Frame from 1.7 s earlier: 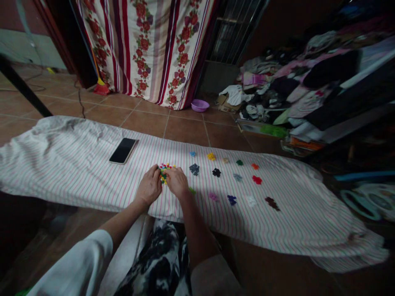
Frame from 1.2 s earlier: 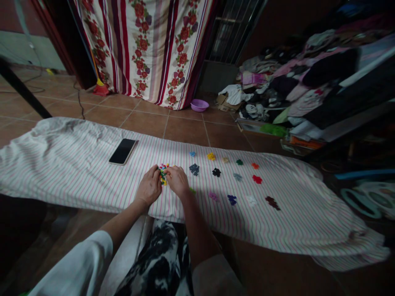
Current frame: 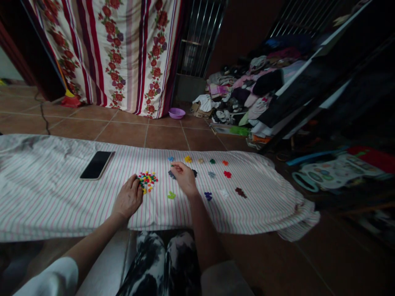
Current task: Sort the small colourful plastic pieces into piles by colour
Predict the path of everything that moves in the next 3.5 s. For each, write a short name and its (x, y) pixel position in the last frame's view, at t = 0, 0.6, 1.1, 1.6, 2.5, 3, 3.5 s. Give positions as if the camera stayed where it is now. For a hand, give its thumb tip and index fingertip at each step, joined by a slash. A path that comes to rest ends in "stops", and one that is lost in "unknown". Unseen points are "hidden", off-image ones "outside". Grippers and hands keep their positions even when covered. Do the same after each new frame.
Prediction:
small dark green plastic piece: (172, 165) (218, 163) (215, 160) (216, 160) hidden hidden hidden
left hand: (141, 190)/(143, 187) (143, 191)/(146, 184) (143, 192)/(146, 185) (144, 191)/(145, 181) (133, 187)/(136, 177) (135, 188)/(138, 178) (135, 188)/(139, 178)
right hand: (173, 169)/(171, 166) (222, 165)/(218, 163) (219, 161)/(215, 160) (218, 162)/(215, 160) (155, 174)/(150, 172) (144, 185)/(140, 182) (143, 184)/(140, 182)

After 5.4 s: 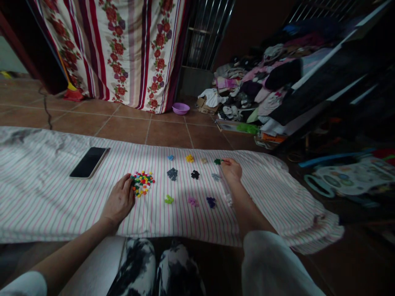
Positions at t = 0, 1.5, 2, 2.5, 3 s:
right hand: (224, 162)/(221, 161) (202, 158)/(198, 154) (152, 177)/(147, 175) (141, 182)/(137, 181) (140, 183)/(139, 181)

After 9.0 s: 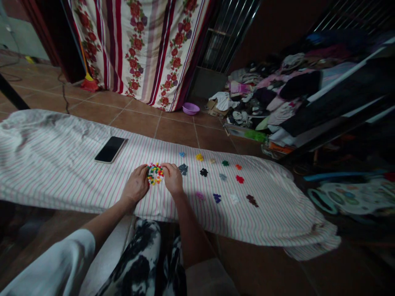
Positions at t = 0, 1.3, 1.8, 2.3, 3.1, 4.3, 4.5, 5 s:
right hand: (165, 168)/(159, 167) (227, 168)/(227, 165) stops

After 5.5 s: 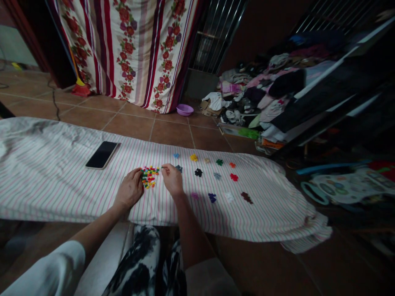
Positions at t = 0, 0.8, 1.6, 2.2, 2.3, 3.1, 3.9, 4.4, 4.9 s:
small dark green plastic piece: (161, 168) (218, 163) (222, 164) (222, 163) hidden hidden hidden hidden hidden
right hand: (163, 170)/(160, 168) (222, 166)/(219, 163) (226, 167)/(223, 164) (225, 165)/(221, 163) (223, 162)/(219, 160) (160, 169)/(156, 166) (154, 175)/(146, 170) (152, 171)/(145, 163) (150, 172)/(142, 166)

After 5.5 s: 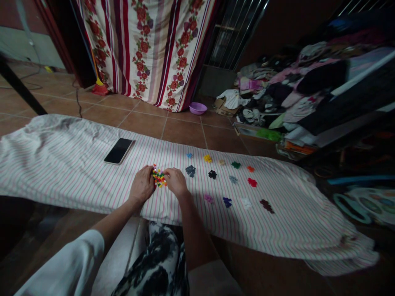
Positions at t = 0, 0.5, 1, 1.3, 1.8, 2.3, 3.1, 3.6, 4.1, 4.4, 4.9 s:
small dark green plastic piece: hidden hidden hidden (159, 169) (166, 169) (185, 170) (232, 174) (247, 171) (241, 168) (240, 168) hidden
left hand: (151, 176)/(156, 169) (152, 176)/(156, 169) (152, 175)/(155, 169) (153, 176)/(156, 169) (153, 177)/(156, 171) (153, 176)/(155, 170) (153, 176)/(155, 171) (154, 180)/(156, 175) (156, 180)/(157, 177) (156, 181)/(157, 175) (156, 178)/(155, 170)
right hand: (166, 175)/(162, 175) (163, 176)/(160, 174) (163, 175)/(159, 173) (164, 172)/(159, 170) (168, 171)/(164, 169) (188, 172)/(185, 170) (234, 177)/(231, 173) (249, 173)/(245, 171) (242, 171)/(239, 167) (241, 171)/(237, 167) unknown

